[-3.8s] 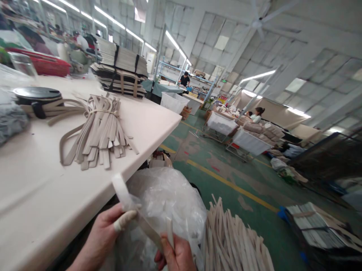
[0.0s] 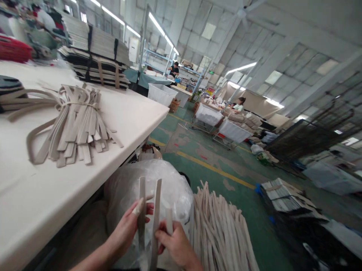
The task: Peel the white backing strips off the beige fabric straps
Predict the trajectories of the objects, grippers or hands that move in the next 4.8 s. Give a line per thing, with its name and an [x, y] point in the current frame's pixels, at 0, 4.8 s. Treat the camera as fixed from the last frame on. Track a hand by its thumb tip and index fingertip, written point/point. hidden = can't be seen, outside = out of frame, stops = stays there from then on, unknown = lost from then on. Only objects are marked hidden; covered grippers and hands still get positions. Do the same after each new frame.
left hand: [144, 201]/[150, 200] [144, 227]/[142, 225]

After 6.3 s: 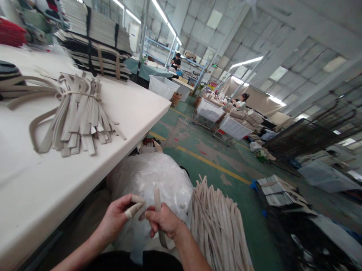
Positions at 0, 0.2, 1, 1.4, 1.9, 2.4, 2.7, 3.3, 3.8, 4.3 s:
beige fabric strap: [159, 215] [154, 216] [159, 215] [169, 194] [170, 191] [148, 221] [147, 218] [160, 210] [167, 211] [167, 213]
translucent white backing strip: [140, 230] [135, 232] [145, 208] [147, 208] [143, 204] [136, 189] [137, 192] [141, 179] [148, 170] [148, 178]
left hand: [143, 206]/[143, 208] [143, 200]/[142, 202] [148, 206]/[146, 200] [149, 216]/[145, 222] [149, 212]/[146, 217] [143, 196]/[144, 197] [146, 202]/[148, 208] [151, 194]/[154, 202] [158, 189]/[161, 192] [162, 195]/[164, 201]
right hand: [144, 212]/[142, 221] [137, 220]/[137, 225] [149, 193]/[150, 198] [159, 176]/[159, 180] [163, 173]/[161, 175] [134, 223]/[134, 240] [134, 218]/[133, 235] [158, 204]/[159, 190] [169, 210]/[171, 188] [169, 211]/[171, 191]

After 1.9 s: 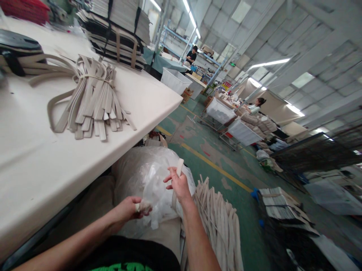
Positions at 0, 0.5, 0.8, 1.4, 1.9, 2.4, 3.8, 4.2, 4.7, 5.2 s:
beige fabric strap: [175, 188] [150, 213] [150, 210] [165, 205] [174, 209] [173, 210] [168, 212] [170, 212] [170, 221] [199, 226]
translucent white backing strip: [148, 196] [142, 180] [143, 184] [150, 172] [159, 164] [157, 172] [155, 190] [157, 193] [154, 184] [173, 205]
left hand: [152, 204]/[149, 209] [148, 188]/[149, 189] [151, 195]/[152, 201] [159, 189]/[160, 196] [168, 185]/[170, 188] [171, 192]/[171, 198] [175, 225]/[184, 221] [177, 224]/[182, 227] [171, 217]/[171, 226] [169, 218]/[175, 227]
right hand: [170, 168]/[168, 170] [138, 213]/[135, 228] [138, 208]/[135, 224] [164, 200]/[165, 185] [176, 207]/[179, 186] [175, 208]/[178, 189] [185, 230]/[184, 207] [183, 233]/[180, 209] [198, 221]/[189, 207] [179, 211]/[173, 206]

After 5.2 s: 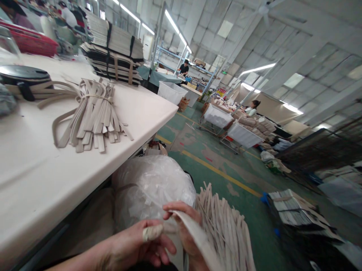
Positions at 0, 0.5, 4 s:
beige fabric strap: [192, 228] [160, 262] hidden
translucent white backing strip: [167, 209] [157, 261] hidden
left hand: [163, 221]/[170, 232] [137, 184]/[141, 182] [119, 220]/[119, 214]
right hand: [173, 214]/[166, 210] [197, 219]/[191, 229] unknown

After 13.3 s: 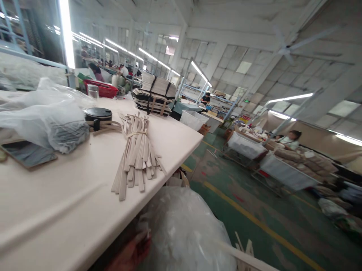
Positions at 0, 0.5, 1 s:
handful of beige straps: hidden [188, 267] [174, 263]

